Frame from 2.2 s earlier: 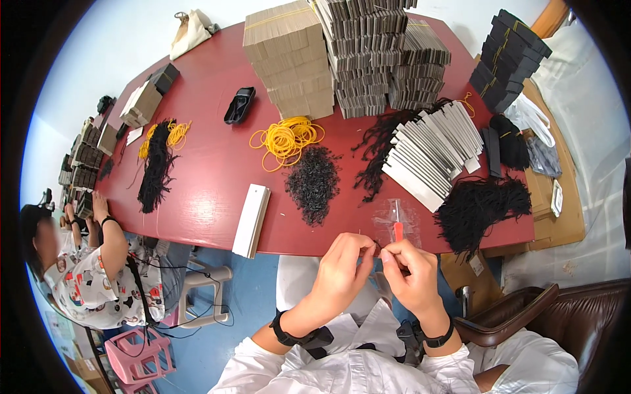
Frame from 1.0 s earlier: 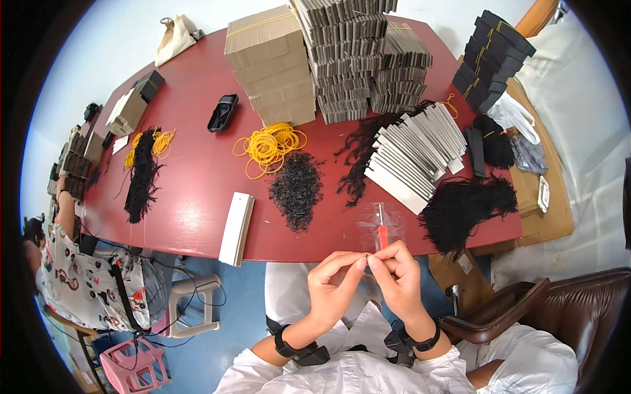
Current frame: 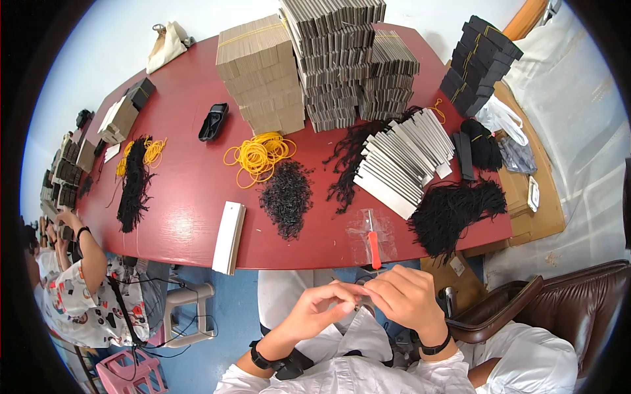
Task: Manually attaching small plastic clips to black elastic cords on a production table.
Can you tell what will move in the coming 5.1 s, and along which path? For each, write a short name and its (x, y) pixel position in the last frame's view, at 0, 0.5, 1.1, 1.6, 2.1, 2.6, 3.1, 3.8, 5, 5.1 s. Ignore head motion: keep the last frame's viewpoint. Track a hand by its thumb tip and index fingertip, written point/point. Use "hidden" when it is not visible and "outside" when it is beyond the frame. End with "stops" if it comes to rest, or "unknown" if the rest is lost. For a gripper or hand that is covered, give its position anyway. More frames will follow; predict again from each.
black elastic cord: (357, 301) (349, 291) (359, 295) (354, 289) (358, 293) (362, 290) (364, 300) (364, 300) (354, 295) (354, 299)
left hand: (351, 308)/(354, 307) (331, 282)/(337, 281) (353, 308)/(356, 308) (349, 289)/(350, 285) (354, 294)/(355, 292) (356, 296)/(357, 294) (362, 303)/(361, 304) (360, 302)/(361, 304) (362, 304)/(360, 301) (362, 309)/(362, 305)
right hand: (371, 289)/(372, 285) (363, 318)/(370, 311) (366, 284)/(357, 271) (348, 299)/(360, 292) (350, 299)/(361, 289) (362, 297)/(367, 290) (366, 303)/(368, 295) (365, 303)/(367, 297) stops

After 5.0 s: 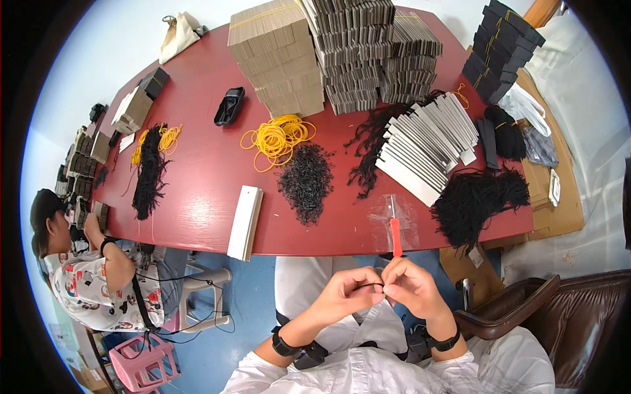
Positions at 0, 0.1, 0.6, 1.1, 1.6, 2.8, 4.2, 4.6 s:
black elastic cord: (373, 285) (373, 289) (367, 292) (371, 290) (371, 288) (365, 276) (368, 275) (357, 282)
left hand: (381, 295)/(379, 291) (381, 300)/(380, 295) (373, 296)/(374, 293) (375, 298)/(377, 290) (376, 295)/(377, 289) (371, 276)/(369, 270) (376, 274)/(378, 272) (375, 278)/(376, 276)
right hand: (385, 290)/(388, 286) (384, 295)/(385, 290) (384, 288)/(384, 284) (385, 290)/(385, 283) (386, 289)/(385, 283) (382, 278)/(387, 272) (389, 281)/(387, 267) (387, 283)/(386, 271)

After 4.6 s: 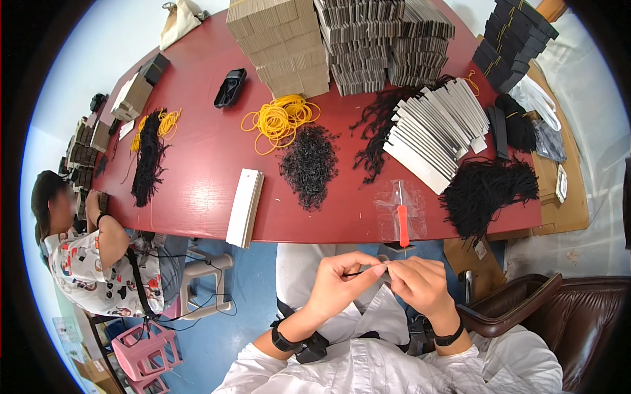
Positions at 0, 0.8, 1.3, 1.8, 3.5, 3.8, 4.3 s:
black elastic cord: (361, 272) (385, 282) (381, 279) (381, 293) (398, 277) stops
left hand: (380, 268)/(381, 266) (372, 280)/(374, 273) (348, 278)/(354, 260) (350, 264)/(357, 262) (387, 275)/(392, 274) (394, 276)/(393, 270) (398, 276)/(394, 273)
right hand: (392, 273)/(391, 261) (396, 287)/(394, 276) (408, 286)/(412, 280) (414, 298)/(417, 294) (402, 273)/(401, 272) (398, 275)/(398, 273) (399, 280)/(399, 278)

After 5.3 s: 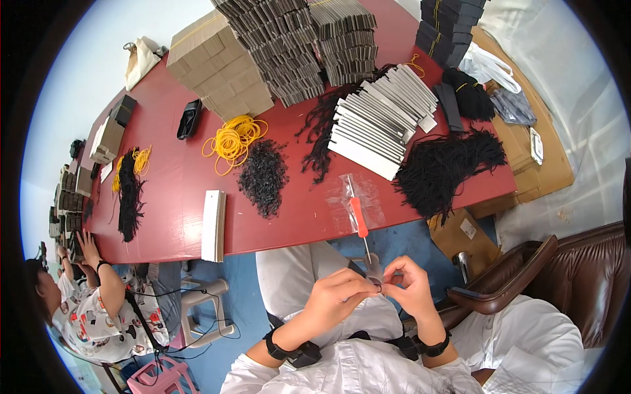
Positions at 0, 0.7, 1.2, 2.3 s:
black elastic cord: (380, 289) (363, 285) (327, 233) hidden
left hand: (369, 293)/(374, 287) (356, 282)/(356, 273) (290, 211)/(286, 205) outside/(159, 384)
right hand: (377, 289)/(384, 277) (355, 296)/(355, 283) (376, 286)/(363, 265) (277, 359)/(271, 347)

